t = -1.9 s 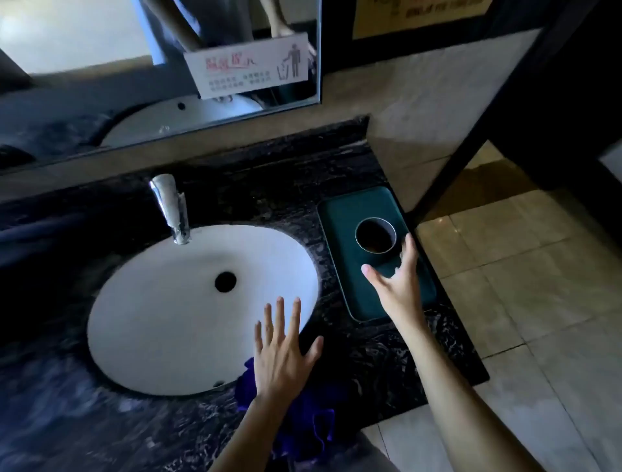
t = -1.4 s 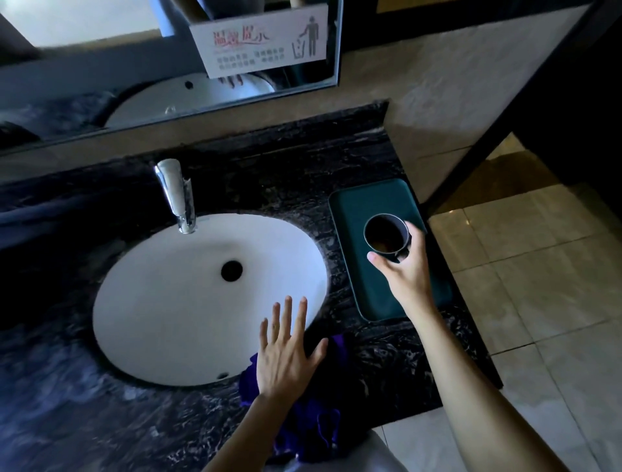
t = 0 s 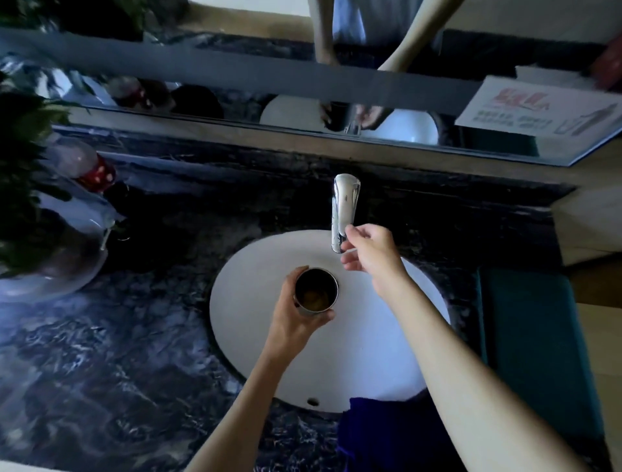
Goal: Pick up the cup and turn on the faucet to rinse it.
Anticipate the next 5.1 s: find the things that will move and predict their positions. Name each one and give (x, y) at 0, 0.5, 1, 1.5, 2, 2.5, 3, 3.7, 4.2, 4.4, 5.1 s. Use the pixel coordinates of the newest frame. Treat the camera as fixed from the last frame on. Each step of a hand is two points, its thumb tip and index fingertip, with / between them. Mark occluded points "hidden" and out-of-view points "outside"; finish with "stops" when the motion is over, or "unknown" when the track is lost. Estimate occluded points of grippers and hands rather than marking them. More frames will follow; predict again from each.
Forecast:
dark green metal cup: (316, 291) (316, 273) (325, 267) (332, 268) (331, 268) (333, 272) (331, 273) (330, 271) (334, 270) (335, 266) (336, 275)
left hand: (333, 313)/(309, 272) (328, 294)/(311, 259) (340, 288)/(320, 254) (337, 291)/(327, 258) (338, 262)/(333, 255) (322, 241)/(342, 259) (320, 243)/(350, 259) (324, 263)/(345, 261) (322, 253)/(346, 259) (330, 243)/(343, 258) (335, 249)/(345, 264)
right hand: (350, 228)/(345, 240) (350, 219)/(346, 233) (370, 254)/(362, 252) (365, 269)/(359, 263) (347, 271)/(342, 262) (354, 270)/(346, 280) (344, 255)/(339, 267) (337, 254)/(341, 259) (350, 251)/(343, 261) (331, 256)/(340, 247) (350, 259)/(338, 275)

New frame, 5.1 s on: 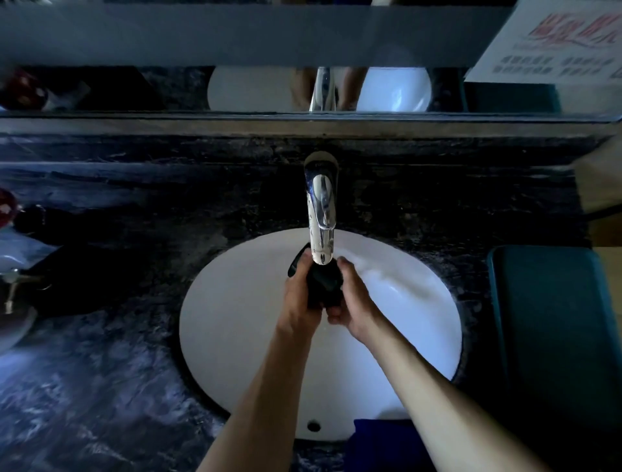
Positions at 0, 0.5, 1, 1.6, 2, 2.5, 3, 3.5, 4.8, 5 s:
dark green metal cup: (323, 281) (330, 275) (326, 271) (317, 269) (310, 265) (315, 264) (324, 280) (326, 275) (316, 272) (321, 272)
left hand: (318, 251)/(332, 264) (346, 291)/(322, 261) (341, 288)/(318, 252) (332, 289)/(313, 252) (330, 285)/(310, 251) (335, 280)/(315, 249) (338, 269)/(336, 260) (343, 301)/(321, 261) (306, 240)/(323, 249) (306, 241)/(332, 249)
right hand: (338, 260)/(325, 280) (353, 277)/(341, 279) (351, 276)/(339, 273) (351, 277)/(348, 268) (346, 277)/(339, 271) (341, 270)/(334, 261) (341, 266)/(323, 267) (326, 278)/(320, 257) (338, 265)/(331, 250) (340, 260)/(331, 250)

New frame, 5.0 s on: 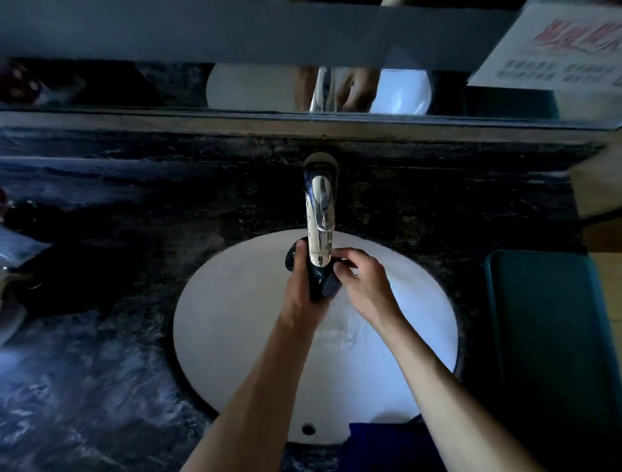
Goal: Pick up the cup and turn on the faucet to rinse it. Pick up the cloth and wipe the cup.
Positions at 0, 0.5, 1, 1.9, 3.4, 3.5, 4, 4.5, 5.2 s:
dark green metal cup: (319, 274) (317, 275) (311, 275) (306, 290) (309, 387) (307, 388) (299, 393) (320, 384) (334, 381)
purple cloth: (389, 449) (389, 449) (389, 449) (389, 449) (389, 449) (395, 446) (392, 396) (381, 374) (370, 368)
left hand: (304, 242)/(330, 251) (304, 247)/(328, 255) (307, 247)/(323, 253) (329, 315)/(303, 276) (333, 403)/(301, 366) (332, 400)/(299, 365) (327, 397)/(298, 354) (348, 392)/(325, 347) (359, 362)/(367, 359)
right hand: (339, 263)/(329, 252) (341, 232)/(330, 244) (327, 230)/(323, 251) (365, 293)/(354, 285) outside outside (457, 407)/(411, 401) (422, 453)/(398, 370) (404, 381)/(425, 417)

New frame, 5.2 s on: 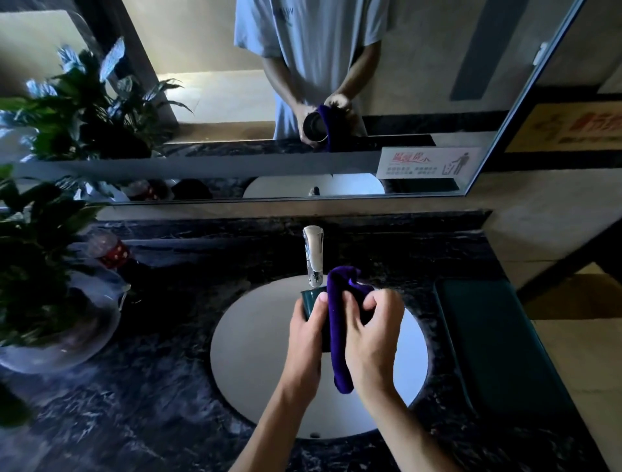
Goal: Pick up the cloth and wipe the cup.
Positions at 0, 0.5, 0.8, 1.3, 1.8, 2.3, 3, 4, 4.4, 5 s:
dark green metal cup: (320, 313) (326, 307) (332, 310) (318, 306) (329, 309) (353, 281) (352, 296) (359, 301) (369, 288) (337, 290)
purple cloth: (342, 316) (340, 330) (344, 332) (336, 324) (347, 336) (346, 331) (331, 306) (347, 310) (333, 303) (325, 344)
left hand: (330, 293)/(338, 306) (328, 289)/(341, 295) (320, 286)/(349, 296) (333, 290)/(341, 296) (309, 274)/(322, 266) (320, 279)/(365, 297) (318, 262)/(347, 246) (327, 259)/(350, 241) (323, 266)/(349, 257) (323, 268)/(323, 291)
right hand: (349, 292)/(361, 308) (347, 286)/(350, 263) (354, 279)/(344, 266) (343, 275)/(339, 259) (326, 295)/(330, 265) (350, 274)/(359, 241) (357, 258)/(369, 278) (367, 254)/(374, 285) (382, 242)/(388, 262) (348, 237)/(364, 268)

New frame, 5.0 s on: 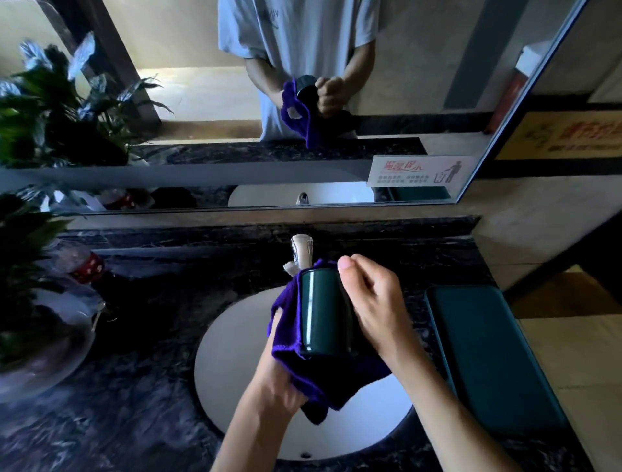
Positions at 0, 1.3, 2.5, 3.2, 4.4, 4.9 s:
dark green metal cup: (328, 313) hidden (337, 325) (333, 322) (345, 332) (327, 304)
purple cloth: (316, 368) (324, 335) (316, 367) (313, 363) (304, 334) (282, 299)
left hand: (313, 288)/(313, 314) (308, 297)/(336, 338) (324, 300)/(342, 307) (323, 297)/(347, 303) (337, 306)/(338, 311) (292, 289)/(320, 293)
right hand: (339, 256)/(357, 290) (349, 258)/(360, 294) (349, 262)/(363, 301) (348, 257)/(364, 293) (333, 279)/(356, 303) (357, 273)/(354, 306)

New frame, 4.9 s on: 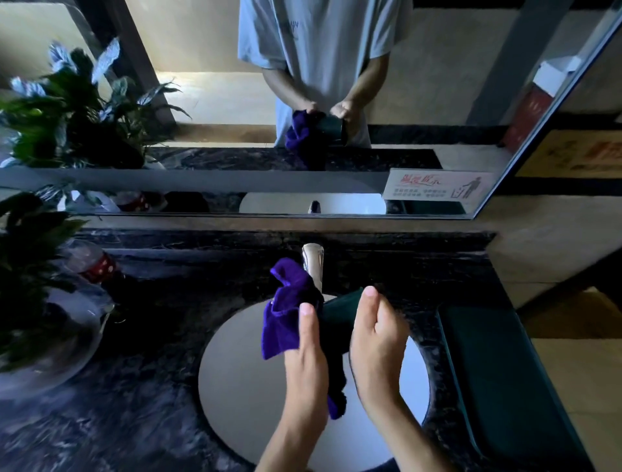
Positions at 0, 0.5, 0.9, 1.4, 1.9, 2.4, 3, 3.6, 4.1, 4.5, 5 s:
dark green metal cup: (340, 319) (331, 314) (334, 305) (328, 312) (331, 314) (326, 320) (321, 328) (322, 332) (335, 324) (328, 315) (347, 317)
purple cloth: (294, 311) (301, 325) (304, 320) (295, 310) (311, 301) (298, 303) (331, 388) (329, 390) (311, 351) (290, 316) (275, 295)
left hand: (305, 302)/(333, 307) (279, 300)/(322, 285) (302, 301)/(344, 322) (283, 279)/(315, 282) (307, 278)/(343, 281) (300, 293)/(329, 281) (303, 313)/(339, 315) (299, 311)/(337, 318) (323, 314)/(329, 301) (310, 305)/(319, 304) (333, 315)/(321, 312)
right hand: (372, 289)/(368, 323) (357, 275)/(359, 313) (359, 271)/(360, 307) (361, 269)/(366, 309) (358, 254)/(335, 280) (346, 260)/(362, 290) (339, 270)/(357, 303) (331, 274)/(349, 304) (349, 272)/(326, 280) (324, 341)/(334, 296) (333, 361)/(351, 292)

